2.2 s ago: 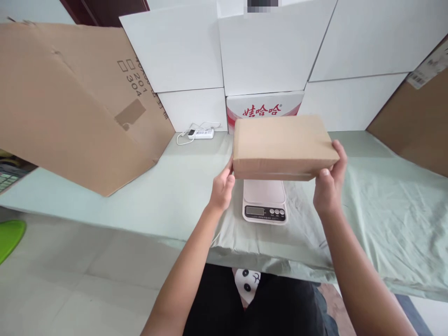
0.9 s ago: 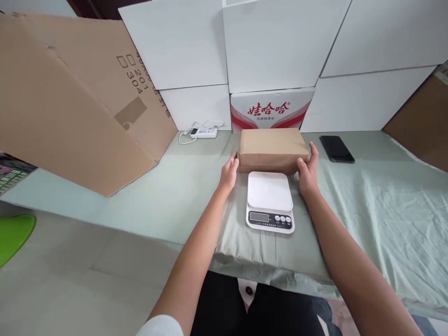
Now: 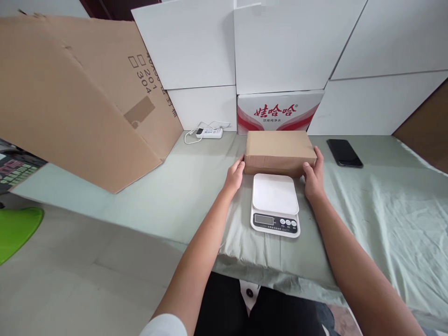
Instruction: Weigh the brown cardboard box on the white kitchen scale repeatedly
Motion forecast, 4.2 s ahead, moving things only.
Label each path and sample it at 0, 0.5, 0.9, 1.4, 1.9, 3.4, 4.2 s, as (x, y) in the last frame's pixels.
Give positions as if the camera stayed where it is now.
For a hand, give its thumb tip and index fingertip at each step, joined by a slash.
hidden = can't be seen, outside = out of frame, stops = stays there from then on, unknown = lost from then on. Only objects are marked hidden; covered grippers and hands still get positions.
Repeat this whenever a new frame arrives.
small brown cardboard box: (279, 152) (280, 152) (280, 152) (280, 153) (281, 153) (287, 152) (288, 179)
left hand: (244, 160)/(246, 153) (246, 162)/(247, 154) (247, 162)/(248, 153) (245, 161)/(248, 154) (244, 161)/(247, 154) (241, 166)/(244, 157) (238, 192)/(241, 178)
right hand: (301, 164)/(310, 145) (295, 166)/(312, 147) (295, 166)/(312, 147) (297, 167)/(311, 147) (298, 166)/(313, 147) (311, 178)/(333, 151) (320, 201)/(337, 176)

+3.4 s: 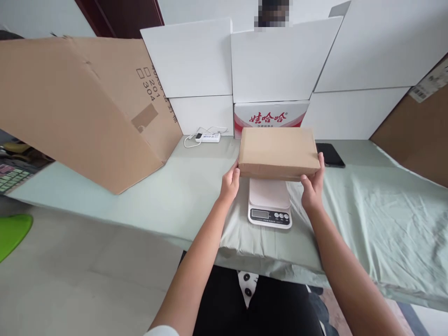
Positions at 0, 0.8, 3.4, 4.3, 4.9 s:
small brown cardboard box: (278, 153) (279, 176) (274, 154) stops
left hand: (238, 166)/(240, 158) (236, 188)/(239, 177) (239, 159)/(244, 158) stops
right hand: (299, 175)/(317, 152) (307, 194)/(321, 173) (295, 164)/(303, 148) (295, 164)/(305, 148) (291, 165)/(300, 150)

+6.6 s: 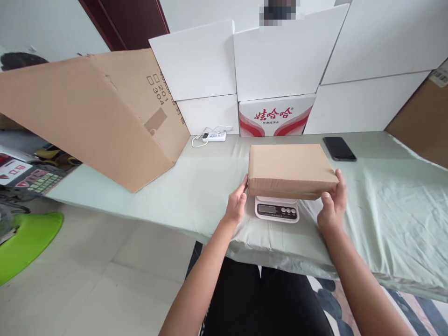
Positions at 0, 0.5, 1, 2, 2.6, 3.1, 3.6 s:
small brown cardboard box: (290, 171) (287, 139) (280, 151) stops
left hand: (244, 191)/(248, 175) (248, 157)/(252, 148) (248, 157)/(251, 152) (229, 150)/(236, 148) (239, 152)/(246, 152) (246, 155)/(252, 153) (249, 156)/(253, 152)
right hand: (321, 192)/(335, 170) (310, 153)/(321, 135) (300, 160)/(308, 145) (323, 156)/(331, 146) (318, 157)/(319, 147) (306, 159)/(307, 147) (302, 159)/(308, 144)

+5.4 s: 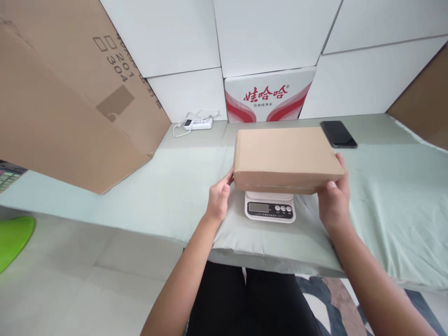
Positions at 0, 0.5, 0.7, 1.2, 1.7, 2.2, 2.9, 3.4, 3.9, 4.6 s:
small brown cardboard box: (286, 161) (277, 134) (276, 136) (276, 138) (276, 138) (276, 137) (287, 126) (286, 157) (292, 155) (293, 139)
left hand: (227, 183)/(238, 168) (235, 140)/(243, 140) (236, 144)/(244, 144) (199, 138)/(211, 134) (206, 137)/(219, 136) (230, 142)/(239, 139) (239, 153)/(245, 137) (229, 180)/(242, 163) (223, 178)/(234, 160) (223, 163)/(238, 152)

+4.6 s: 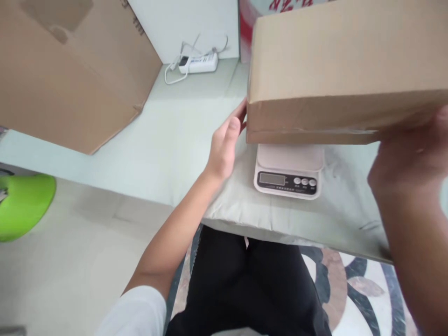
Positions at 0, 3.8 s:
small brown cardboard box: (350, 75) (323, 109)
left hand: (230, 110)/(253, 98) (230, 121)/(252, 112)
right hand: outside (399, 135)/outside

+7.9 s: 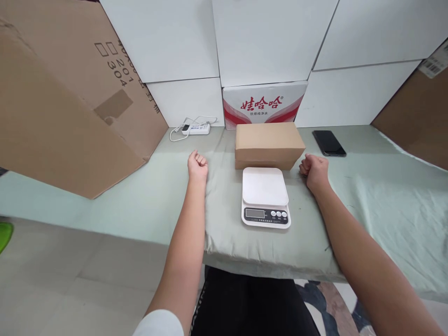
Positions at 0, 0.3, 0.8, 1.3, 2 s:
small brown cardboard box: (269, 146) (269, 146) (269, 146) (271, 138) (282, 168)
right hand: (301, 153)/(316, 167) (303, 149)/(316, 166) (310, 146)/(308, 146) (290, 157)/(298, 135) (310, 191)/(329, 160)

